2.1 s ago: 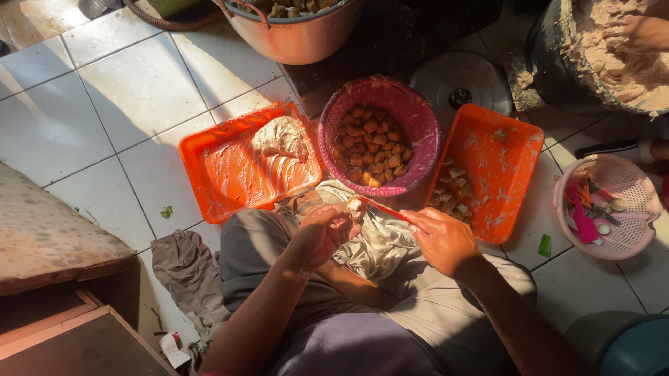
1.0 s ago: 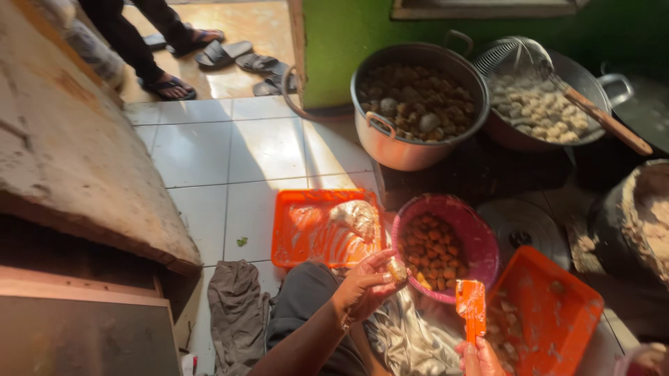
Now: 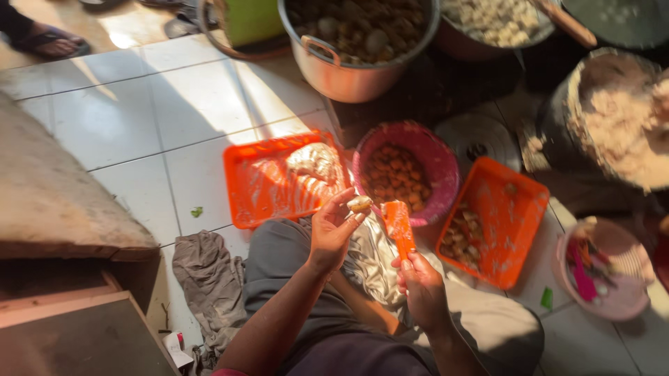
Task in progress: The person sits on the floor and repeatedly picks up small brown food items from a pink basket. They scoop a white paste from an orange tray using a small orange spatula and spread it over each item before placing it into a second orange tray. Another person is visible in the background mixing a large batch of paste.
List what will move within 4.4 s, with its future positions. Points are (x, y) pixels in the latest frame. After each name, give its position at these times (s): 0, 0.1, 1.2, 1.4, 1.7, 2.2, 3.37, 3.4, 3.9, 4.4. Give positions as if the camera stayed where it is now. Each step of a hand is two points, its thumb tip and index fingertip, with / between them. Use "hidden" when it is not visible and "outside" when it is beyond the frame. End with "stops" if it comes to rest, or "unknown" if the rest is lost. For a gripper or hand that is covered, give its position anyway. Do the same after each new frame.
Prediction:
small orange spatula: (399, 230) (401, 228) (556, 267) (548, 265) (542, 266) (583, 297) (464, 221) (468, 227) (418, 241) (530, 263)
small brown tofu piece: (360, 204) (369, 204) (462, 235) (465, 237) hidden hidden hidden hidden hidden hidden
left hand: (359, 217)/(354, 192) (370, 216)/(365, 194) (461, 244)/(466, 232) (467, 242)/(468, 231) (471, 243)/(480, 236) (488, 247)/(494, 247) (395, 182)/(398, 168) (395, 183)/(399, 169) (391, 182)/(393, 169) (386, 175)/(386, 167)
right hand: (405, 263)/(395, 265) (407, 261)/(396, 263) (539, 276)/(533, 269) (533, 276)/(526, 267) (528, 274)/(525, 265) (559, 295)/(562, 288) (456, 244)/(448, 241) (457, 243)/(450, 241) (415, 255)/(407, 259) (514, 277)/(500, 274)

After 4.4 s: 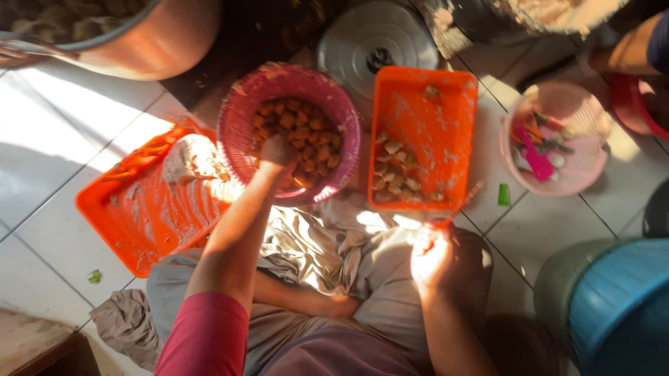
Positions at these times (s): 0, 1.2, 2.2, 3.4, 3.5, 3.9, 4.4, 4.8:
small orange spatula: (462, 204) (339, 198) (288, 217) (207, 217) (193, 203) (203, 189) (203, 223) (196, 201)
small brown tofu piece: hidden (304, 225) (268, 243) (136, 270) (124, 281) (112, 300) (105, 302) (100, 315)
left hand: (293, 148)/(291, 137) (305, 233)/(299, 224) (272, 261)/(268, 246) (132, 283)/(134, 275) (121, 294)/(125, 285) (107, 312)/(112, 303) (101, 315)/(105, 305) (92, 326)/(97, 316)
right hand: (450, 226)/(434, 228) (318, 232)/(316, 224) (277, 249)/(279, 247) (235, 227)/(234, 217) (228, 218)/(223, 208) (221, 190)/(221, 189) (225, 218)/(227, 214) (217, 204)/(217, 201)

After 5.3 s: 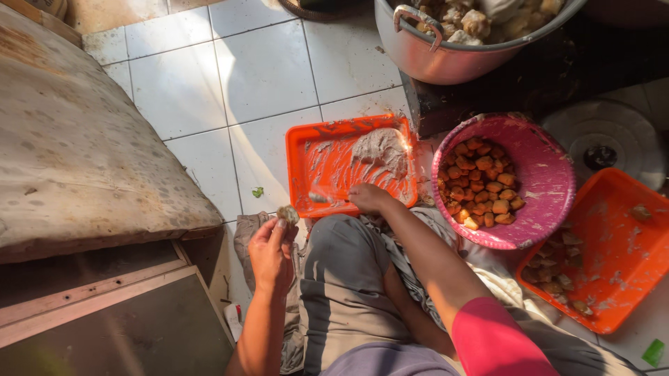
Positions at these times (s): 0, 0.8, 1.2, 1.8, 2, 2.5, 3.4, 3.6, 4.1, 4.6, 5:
small orange spatula: (332, 198) (457, 230) (467, 252) (494, 268) (492, 280) (538, 308) (540, 304) (549, 308) (531, 323) (468, 258) (383, 178)
small brown tofu piece: (286, 215) (436, 223) (441, 236) (459, 267) (455, 269) (473, 258) (509, 309) (502, 301) (501, 291) (416, 258) (318, 254)
left hand: (278, 223)/(283, 218) (420, 226)/(426, 228) (429, 238)/(434, 238) (446, 259)/(457, 263) (444, 260)/(458, 263) (451, 249)/(462, 253) (507, 307)/(519, 276) (500, 300)/(509, 273) (500, 288)/(511, 279) (409, 268)/(412, 247) (317, 266)/(312, 248)
right hand: (350, 198)/(353, 201) (471, 255)/(474, 245) (493, 278)/(494, 263) (523, 297)/(520, 288) (532, 312)/(526, 289) (556, 338)/(563, 316) (567, 338)/(566, 343) (575, 344)/(572, 340) (565, 355)/(572, 337) (486, 287)/(489, 267) (397, 184)/(398, 182)

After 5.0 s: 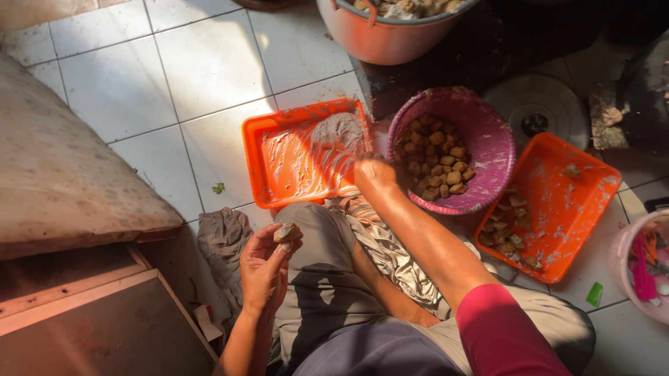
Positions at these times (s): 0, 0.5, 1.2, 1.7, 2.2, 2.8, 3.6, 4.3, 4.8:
small orange spatula: (350, 162) (342, 188) (394, 204) (419, 220) (462, 226) (457, 247) (664, 309) (642, 315) (611, 296)
small brown tofu piece: (286, 233) (267, 222) (348, 203) (394, 209) (408, 222) (426, 245) (515, 248) hidden hidden
left hand: (286, 245)/(281, 228) (266, 234)/(262, 218) (344, 212)/(340, 191) (395, 219)/(385, 193) (404, 232)/(402, 198) (420, 251)/(432, 221) (511, 258)/(518, 245) (539, 250)/(545, 240) (548, 261)/(551, 257)
right hand: (364, 167)/(365, 165) (367, 188)/(367, 187) (412, 230)/(404, 224) (444, 246)/(440, 227) (495, 251)/(491, 234) (488, 264)/(484, 251) (623, 315)/(622, 308) (605, 314)/(609, 311) (587, 304)/(588, 299)

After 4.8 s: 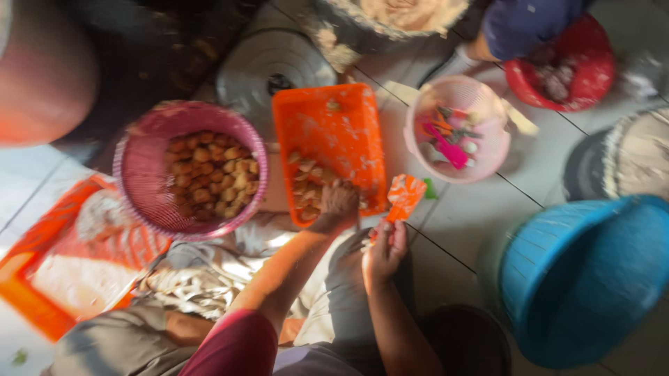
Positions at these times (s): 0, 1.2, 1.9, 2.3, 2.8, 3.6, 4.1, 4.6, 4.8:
small orange spatula: (401, 203) (291, 215) (170, 272) (158, 295) (140, 284) (112, 250) (121, 266) (120, 242) (126, 240)
small brown tofu piece: hidden hidden (155, 300) (143, 311) (135, 312) outside outside outside outside
left hand: (356, 201)/(360, 194) (221, 220)/(212, 202) (162, 312)/(158, 306) (139, 315)/(148, 310) (139, 325)/(139, 316) outside outside outside outside
right hand: (389, 224)/(390, 217) (277, 243)/(279, 239) (176, 303)/(173, 296) (166, 314)/(155, 301) (147, 313)/(149, 306) (142, 252)/(135, 245) (133, 249)/(137, 251) (149, 242)/(147, 239) (152, 241)/(149, 236)

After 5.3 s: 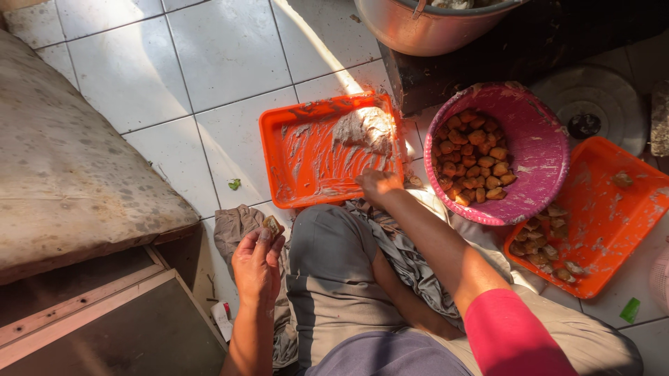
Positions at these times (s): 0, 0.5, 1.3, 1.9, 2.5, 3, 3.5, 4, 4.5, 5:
small orange spatula: (345, 186) (386, 189) (485, 248) (520, 271) (522, 287) (520, 280) (530, 275) (513, 290) (522, 295) (558, 323)
small brown tofu piece: (272, 226) (335, 200) (466, 231) (475, 250) (474, 248) (478, 255) (487, 240) (488, 242) (494, 245) (513, 260)
left hand: (263, 232)/(267, 230) (327, 206)/(331, 204) (453, 231)/(460, 232) (464, 244)/(470, 249) (464, 244)/(471, 250) (466, 248)/(467, 252) (474, 244)/(473, 241) (482, 253)/(478, 230) (491, 256)/(488, 227) (511, 269)/(512, 247)
right hand: (372, 190)/(359, 182) (391, 224)/(390, 220) (499, 279)/(508, 264) (541, 304)/(538, 282) (538, 316)/(556, 303) (561, 301)/(555, 288) (544, 314)/(546, 290) (538, 327)/(546, 310) (541, 330)/(556, 315) (569, 351)/(577, 333)

